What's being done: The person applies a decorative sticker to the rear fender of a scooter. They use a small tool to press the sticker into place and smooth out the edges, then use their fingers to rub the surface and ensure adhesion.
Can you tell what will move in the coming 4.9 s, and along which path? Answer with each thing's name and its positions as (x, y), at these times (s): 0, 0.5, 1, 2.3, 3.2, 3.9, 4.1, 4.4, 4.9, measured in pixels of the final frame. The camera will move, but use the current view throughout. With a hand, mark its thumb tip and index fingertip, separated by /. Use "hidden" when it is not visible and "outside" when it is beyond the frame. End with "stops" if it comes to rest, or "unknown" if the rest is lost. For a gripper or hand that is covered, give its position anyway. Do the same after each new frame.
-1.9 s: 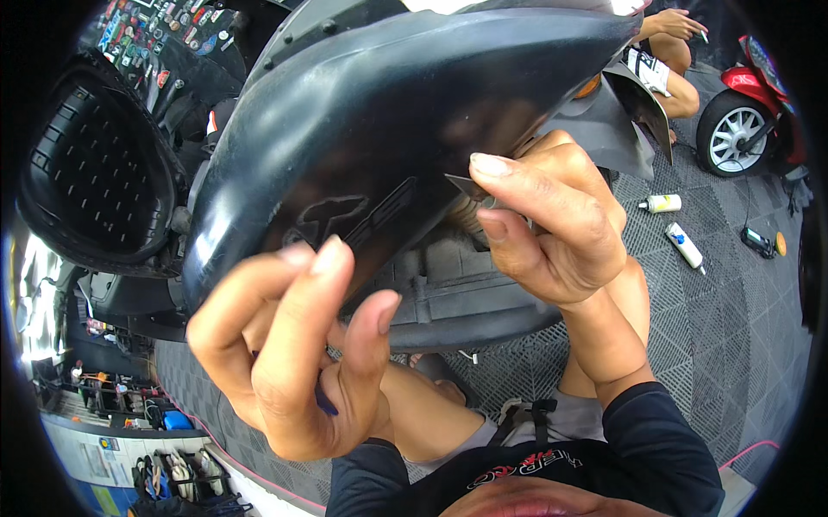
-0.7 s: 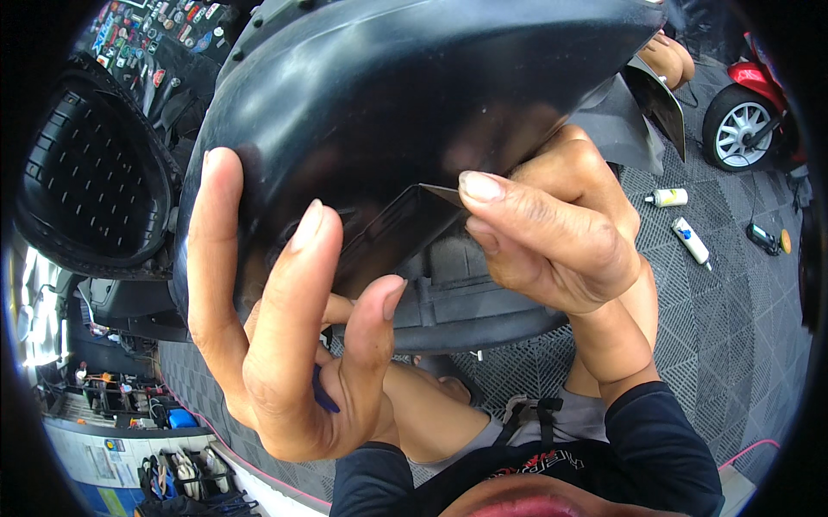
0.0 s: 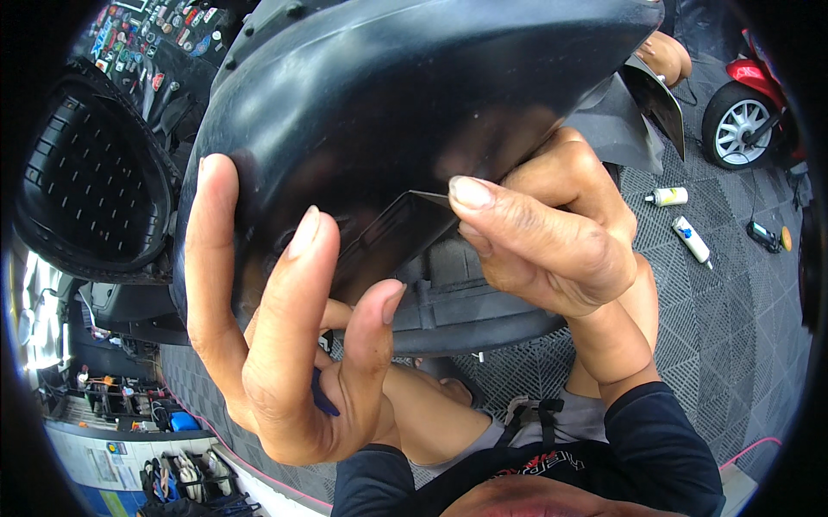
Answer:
silver craft knife: (444, 202) (440, 201) (447, 201) (599, 182) (569, 183) (504, 207) (485, 215) (484, 202) (479, 205)
right hand: (459, 212)/(445, 198) (457, 211)/(446, 197) (460, 215)/(454, 194) (552, 183)/(593, 123) (531, 184)/(564, 143) (479, 203)/(516, 201) (462, 213)/(485, 212) (458, 216)/(474, 210) (460, 216)/(470, 197)

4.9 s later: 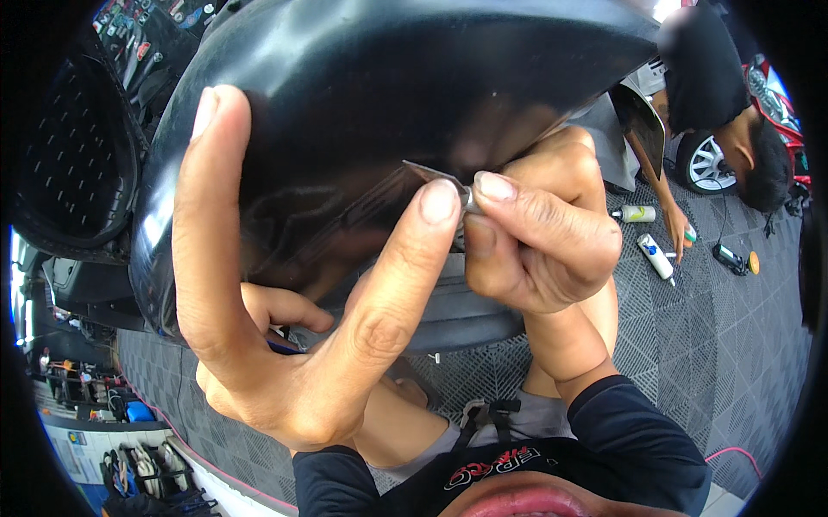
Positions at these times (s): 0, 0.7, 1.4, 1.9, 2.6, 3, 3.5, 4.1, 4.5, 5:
silver craft knife: (466, 196) (466, 196) (469, 193) (467, 193) (479, 196) (475, 194) (476, 193) (484, 204) stops
left hand: (368, 248)/(423, 181) (356, 243)/(405, 177) (355, 246)/(415, 179) (361, 236)/(420, 171) (376, 238)/(442, 181) (376, 238)/(446, 176) (375, 237)/(444, 174) (371, 242)/(447, 183) (373, 242)/(445, 185) (376, 244)/(453, 183)
right hand: (442, 208)/(462, 186) (455, 208)/(460, 178) (461, 199)/(466, 159) (455, 199)/(465, 158) (434, 195)/(461, 199) (459, 207)/(471, 166) (458, 217)/(468, 170) (437, 203)/(465, 209) (437, 191)/(462, 202) (441, 204)/(464, 210)

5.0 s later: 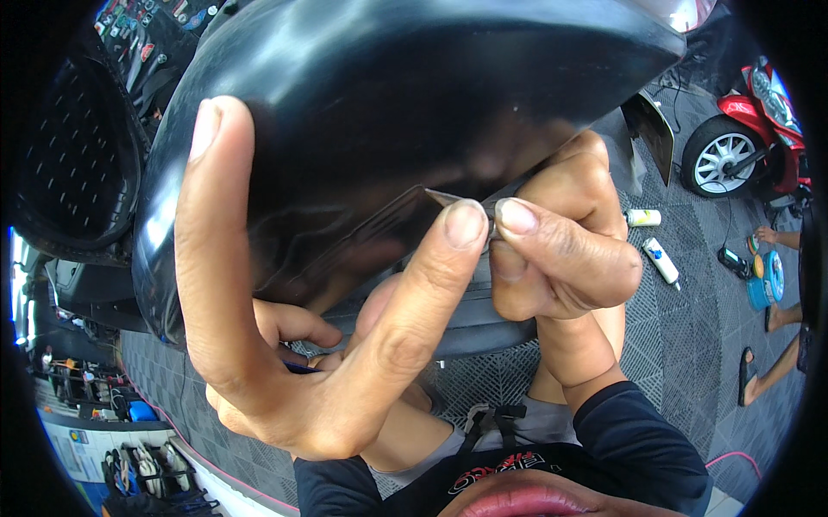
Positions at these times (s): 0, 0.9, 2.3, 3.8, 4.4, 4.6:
silver craft knife: (489, 216) (485, 208) (484, 218) (649, 166) (440, 389) (400, 391)
small blue squeegee: (299, 366) (301, 359) hidden hidden (347, 447) (333, 423)
left hand: (382, 256)/(464, 198) (384, 244)/(451, 192) (401, 265)/(453, 238) (420, 358)/(415, 353) (452, 407)/(396, 364) (405, 401)/(377, 375)
right hand: (449, 215)/(474, 226) (446, 196)/(465, 216) (451, 230)/(466, 236) (632, 205)/(651, 149) (429, 373)/(433, 401) (425, 382)/(411, 405)

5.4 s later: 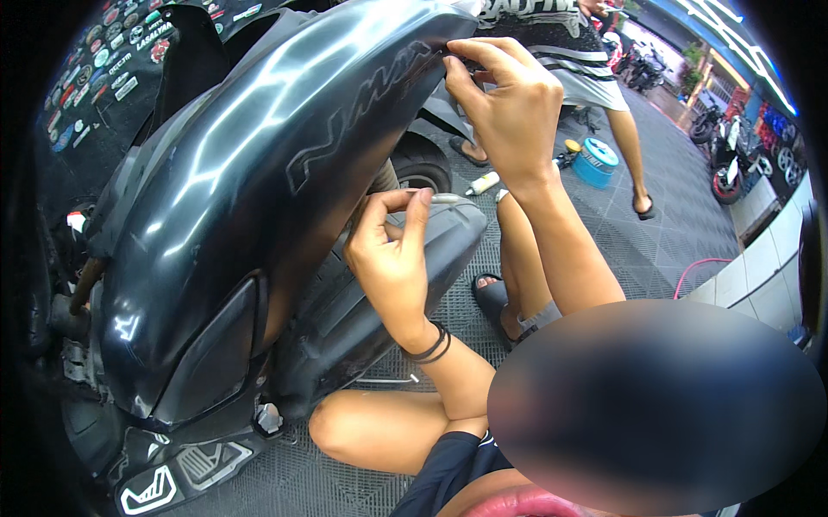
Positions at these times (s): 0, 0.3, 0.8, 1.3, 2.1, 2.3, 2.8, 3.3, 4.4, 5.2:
silver craft knife: (433, 196) (421, 213) (420, 218) (417, 218) (408, 226) (399, 234) (391, 265) (407, 269) (430, 254) (447, 249)
small blue squeegee: hidden hidden hidden hidden (355, 259) (347, 271) (347, 308) (364, 310) hidden hidden
scrap of clear sticker film: hidden hidden hidden hidden (433, 62) (426, 62) (417, 70) (416, 71) (407, 78) (482, 168)
left hand: (423, 192)/(414, 199) (415, 204)/(406, 209) (416, 208)/(406, 214) (411, 210)/(402, 214) (393, 222)/(387, 224) (382, 230)/(376, 234) (374, 262)/(368, 266) (395, 266)/(387, 270) (420, 253)/(413, 254) (438, 245)/(429, 246)
right hand: (452, 59)/(455, 42) (456, 50)/(462, 43) (459, 50)/(468, 46) (455, 55)/(463, 46) (432, 72)/(447, 49) (426, 70)/(440, 51) (426, 89)/(432, 78) (417, 73)/(431, 58) (411, 93)/(430, 65) (485, 179)/(491, 163)

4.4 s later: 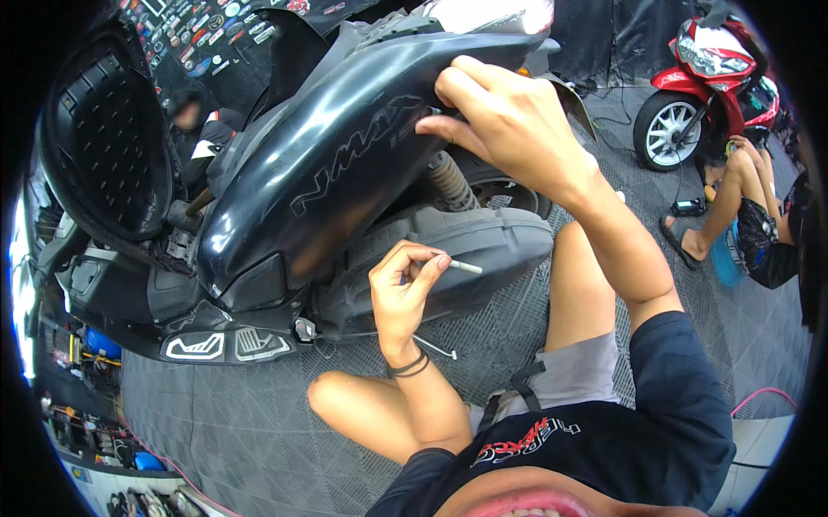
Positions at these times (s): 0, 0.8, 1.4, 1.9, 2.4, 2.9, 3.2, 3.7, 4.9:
silver craft knife: (454, 264) (469, 265) (482, 259) (534, 244) (518, 290) (514, 308) (514, 307) (511, 314) (504, 324)
scrap of clear sticker film: (428, 114) (462, 217) (581, 158) (620, 140) hidden hidden hidden hidden (531, 191)
left hand: (445, 259)/(439, 258) (461, 259)/(455, 257) (473, 248)/(467, 249) (531, 238)/(528, 230) (519, 286)/(517, 280) (518, 303)/(516, 298) (524, 305)/(515, 299) (511, 311)/(508, 306) (502, 322)/(500, 316)
right hand: (431, 129)/(456, 99) (462, 228)/(474, 215) (538, 171)/(558, 177) (622, 146)/(614, 143) (636, 156)/(638, 168) (613, 148)/(604, 157) (598, 153)/(591, 154) (568, 162)/(560, 163) (545, 177)/(537, 172)

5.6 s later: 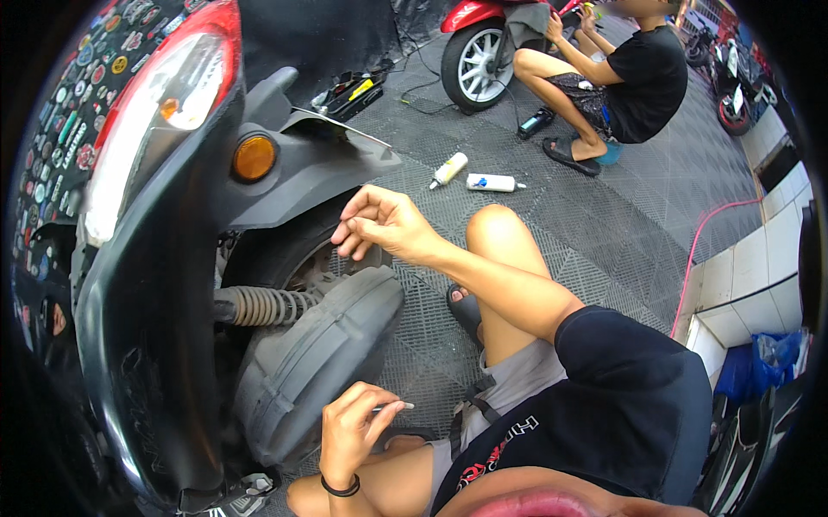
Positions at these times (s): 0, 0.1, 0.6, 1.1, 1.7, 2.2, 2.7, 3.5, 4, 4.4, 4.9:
silver craft knife: (400, 406) (401, 408) (402, 411) (404, 405) (406, 401) (386, 396) (355, 400) (344, 404) (305, 342) (270, 329) hidden
small blue squeegee: hidden hidden hidden hidden hidden hidden hidden hidden hidden (273, 416) (260, 445)
left hand: (399, 406)/(393, 402) (400, 406)/(395, 403) (398, 408)/(393, 405) (396, 401)/(391, 398) (404, 398)/(399, 394) (373, 399)/(367, 399) (342, 400)/(338, 403) (341, 415)/(332, 410) (305, 392)/(292, 395) (287, 387)/(285, 385) (265, 413)/(264, 409)
right hand: (350, 221)/(345, 220) (348, 222)/(341, 218) (349, 222)/(343, 222) (415, 217)/(436, 210) (598, 171)/(602, 159) (389, 374)/(375, 344) (367, 412)/(368, 393) (356, 406)/(350, 394) (304, 351)/(287, 340) (276, 332)/(270, 317) (267, 292)/(258, 284)

